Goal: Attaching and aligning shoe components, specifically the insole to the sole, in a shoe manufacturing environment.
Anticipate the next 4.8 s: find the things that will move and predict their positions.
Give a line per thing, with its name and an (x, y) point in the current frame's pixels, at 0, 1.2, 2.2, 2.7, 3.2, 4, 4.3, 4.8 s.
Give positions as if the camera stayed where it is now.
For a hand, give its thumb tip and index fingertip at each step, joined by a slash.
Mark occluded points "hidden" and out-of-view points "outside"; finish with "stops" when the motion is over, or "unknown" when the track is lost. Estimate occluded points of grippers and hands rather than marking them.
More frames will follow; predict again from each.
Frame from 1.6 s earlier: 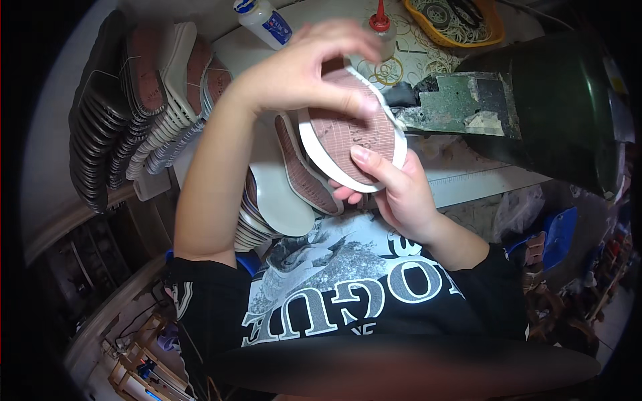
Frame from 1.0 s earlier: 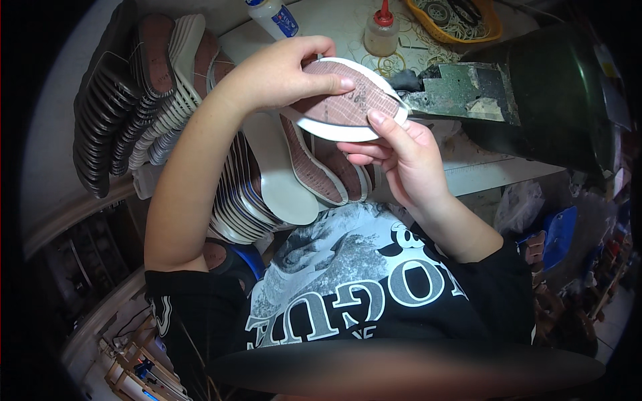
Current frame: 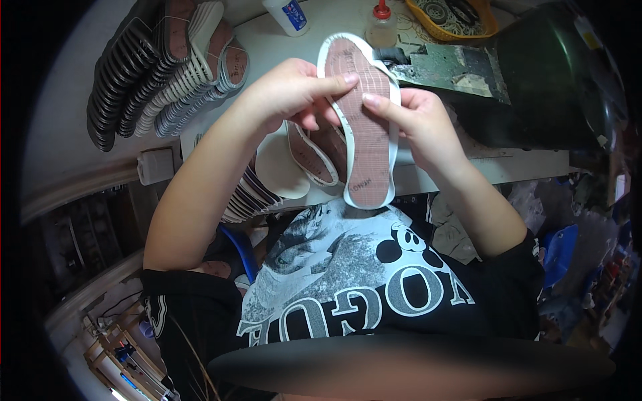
pink insole with white edging: (365, 120) (369, 69) (323, 127) (387, 128) (366, 90) (327, 143) stops
pink insole with white edging: (281, 170) (281, 170) (281, 170) (281, 170) (281, 170) (294, 127) (313, 107) (343, 96)
left hand: (359, 78)/(341, 105) (373, 78)/(367, 53) (366, 87)/(340, 103) (374, 77)/(344, 114) (337, 35)/(327, 70) (324, 185)/(311, 185) (308, 132)/(310, 104) (351, 118)/(356, 100)
right hand: (369, 102)/(364, 112) (377, 93)/(361, 101) (398, 84)/(372, 95) (417, 167)/(402, 167) (394, 117)/(377, 119) (304, 151)/(289, 160) (337, 149)/(321, 146) (366, 146)/(371, 162)

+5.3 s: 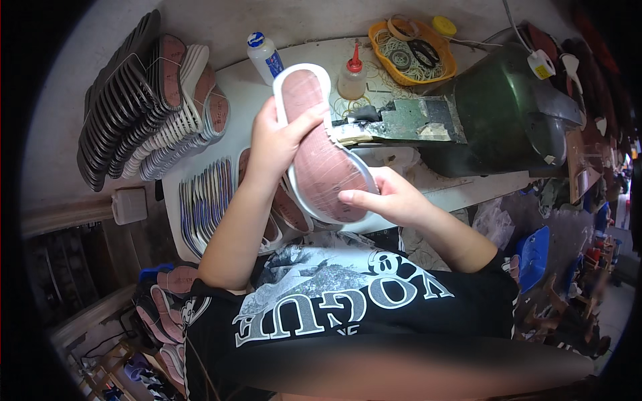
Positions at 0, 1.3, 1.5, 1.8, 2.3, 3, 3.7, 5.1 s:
pink insole with white edging: (319, 148) (319, 151) (340, 154) (345, 149) (343, 142) (328, 137) (300, 157) (322, 159)
left hand: (319, 108)/(310, 98) (333, 122)/(319, 104) (344, 116)/(330, 100) (341, 103)/(324, 96) (336, 93)/(317, 97) (335, 147)/(330, 117) (327, 137)/(300, 136) (309, 133)/(306, 158)
right hand: (344, 202)/(332, 196) (340, 193)/(326, 194) (354, 188)/(338, 183) (363, 170)/(346, 165) (354, 192)/(338, 193) (351, 157)/(330, 158) (350, 137)/(334, 147) (326, 235)/(320, 239)

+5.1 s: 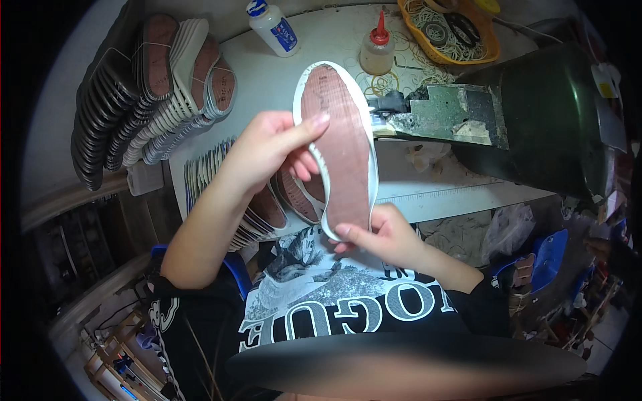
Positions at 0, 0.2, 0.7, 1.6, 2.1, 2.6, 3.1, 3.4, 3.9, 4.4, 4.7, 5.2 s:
pink insole with white edging: (341, 150) (317, 171) (330, 204) (328, 229) (338, 255) (360, 265) (338, 234) (338, 215) (331, 200) (319, 193) (309, 140) (332, 149)
left hand: (327, 116)/(323, 143) (296, 152)/(310, 126) (352, 233)/(307, 163) (326, 241)/(303, 224) (353, 260)/(357, 257) (360, 265)/(369, 255) (342, 236)/(341, 199) (340, 220)/(345, 187) (335, 204)/(335, 170) (337, 188)/(345, 158) (330, 121)/(324, 117) (353, 117)/(343, 129)
right hand: (341, 231)/(335, 233) (345, 251)/(354, 249) (373, 214)/(376, 207) (383, 224)/(387, 223) (397, 275)/(379, 265) (384, 257)/(389, 254) (379, 225)/(378, 213) (374, 200)/(384, 193) (353, 186)/(373, 182) (330, 218)/(317, 216) (324, 155)/(300, 164) (369, 138)/(350, 166)

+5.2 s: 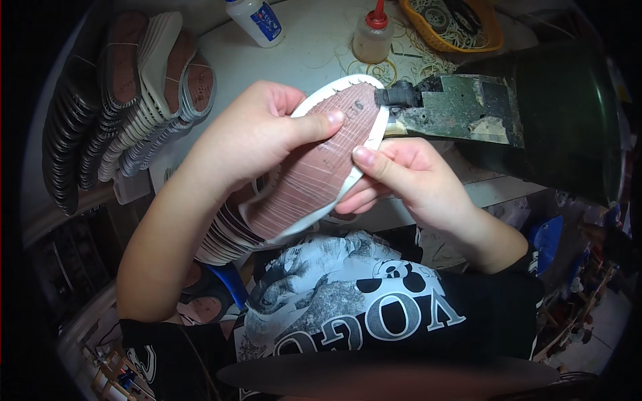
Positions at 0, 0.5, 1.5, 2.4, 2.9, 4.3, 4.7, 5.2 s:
pink insole with white edging: (319, 160) (310, 205) (218, 244) (213, 269) (206, 252) (305, 144) (310, 146) (346, 176)
left hand: (344, 120)/(332, 134) (289, 162)/(319, 159) (319, 269)/(316, 256) (302, 277)/(286, 266) (283, 258)/(274, 244) (340, 113)/(326, 112) (339, 105)/(323, 116) (343, 138)/(329, 167)
right hand: (364, 147)/(342, 179) (301, 246)/(307, 246) (356, 301)/(334, 276) (329, 317)/(312, 303) (320, 303)/(316, 276) (352, 162)/(325, 173) (368, 148)/(341, 170) (402, 143)/(385, 176)

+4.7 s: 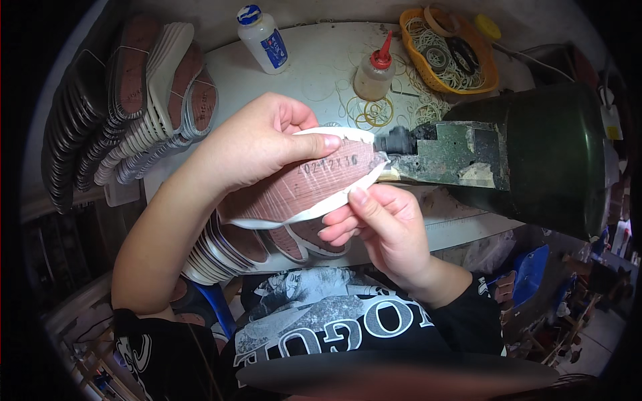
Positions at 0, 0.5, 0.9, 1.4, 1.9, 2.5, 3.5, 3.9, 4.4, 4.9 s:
pink insole with white edging: (306, 182) (339, 214) (282, 264) (298, 290) (293, 294) (259, 285) (323, 194) (341, 195) (337, 201) (357, 183)
left hand: (337, 144)/(320, 153) (338, 178)/(322, 203) (303, 200)/(327, 219) (297, 262)/(313, 250) (312, 289)/(287, 258) (252, 211)/(290, 253) (298, 133)/(306, 121) (322, 128)/(322, 117) (312, 148)/(316, 135) (334, 136)/(331, 123)
right hand: (361, 189)/(334, 208) (394, 185)/(376, 217) (298, 263)/(302, 274) (324, 290)/(322, 298) (341, 305)/(320, 282) (329, 323)/(306, 283) (335, 257)/(328, 228) (368, 256)/(343, 242) (338, 279)/(323, 274) (358, 262)/(339, 256)

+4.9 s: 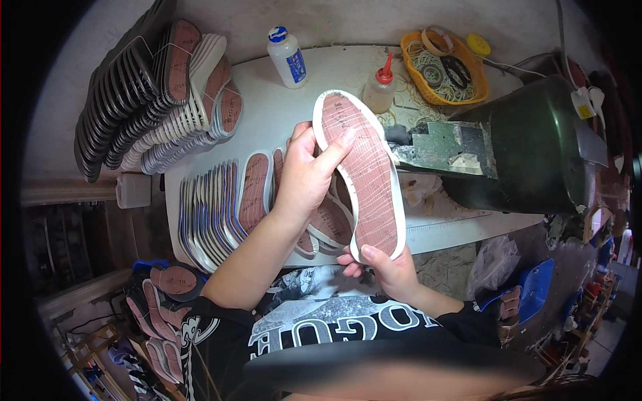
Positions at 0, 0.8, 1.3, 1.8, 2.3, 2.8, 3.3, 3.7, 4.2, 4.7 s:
pink insole with white edging: (365, 175) (364, 152) (351, 153) (350, 154) (349, 148) (304, 192) (382, 201) (369, 166) (327, 242) (299, 295)
left hand: (347, 134)/(344, 127) (362, 146)/(371, 114) (351, 144)/(334, 121) (348, 144)/(333, 136) (346, 137)/(329, 131) (348, 153)/(325, 167) (370, 152)/(341, 185) (358, 111)/(332, 139) (318, 197)/(352, 193) (312, 275)/(328, 295)
right hand: (366, 248)/(349, 245) (365, 187)/(344, 186) (369, 168)/(343, 176) (368, 163)/(344, 168) (373, 151)/(342, 161) (376, 148)/(353, 164) (391, 223)/(374, 221) (392, 184)/(374, 190) (339, 260)/(361, 242) (343, 282)/(359, 263)

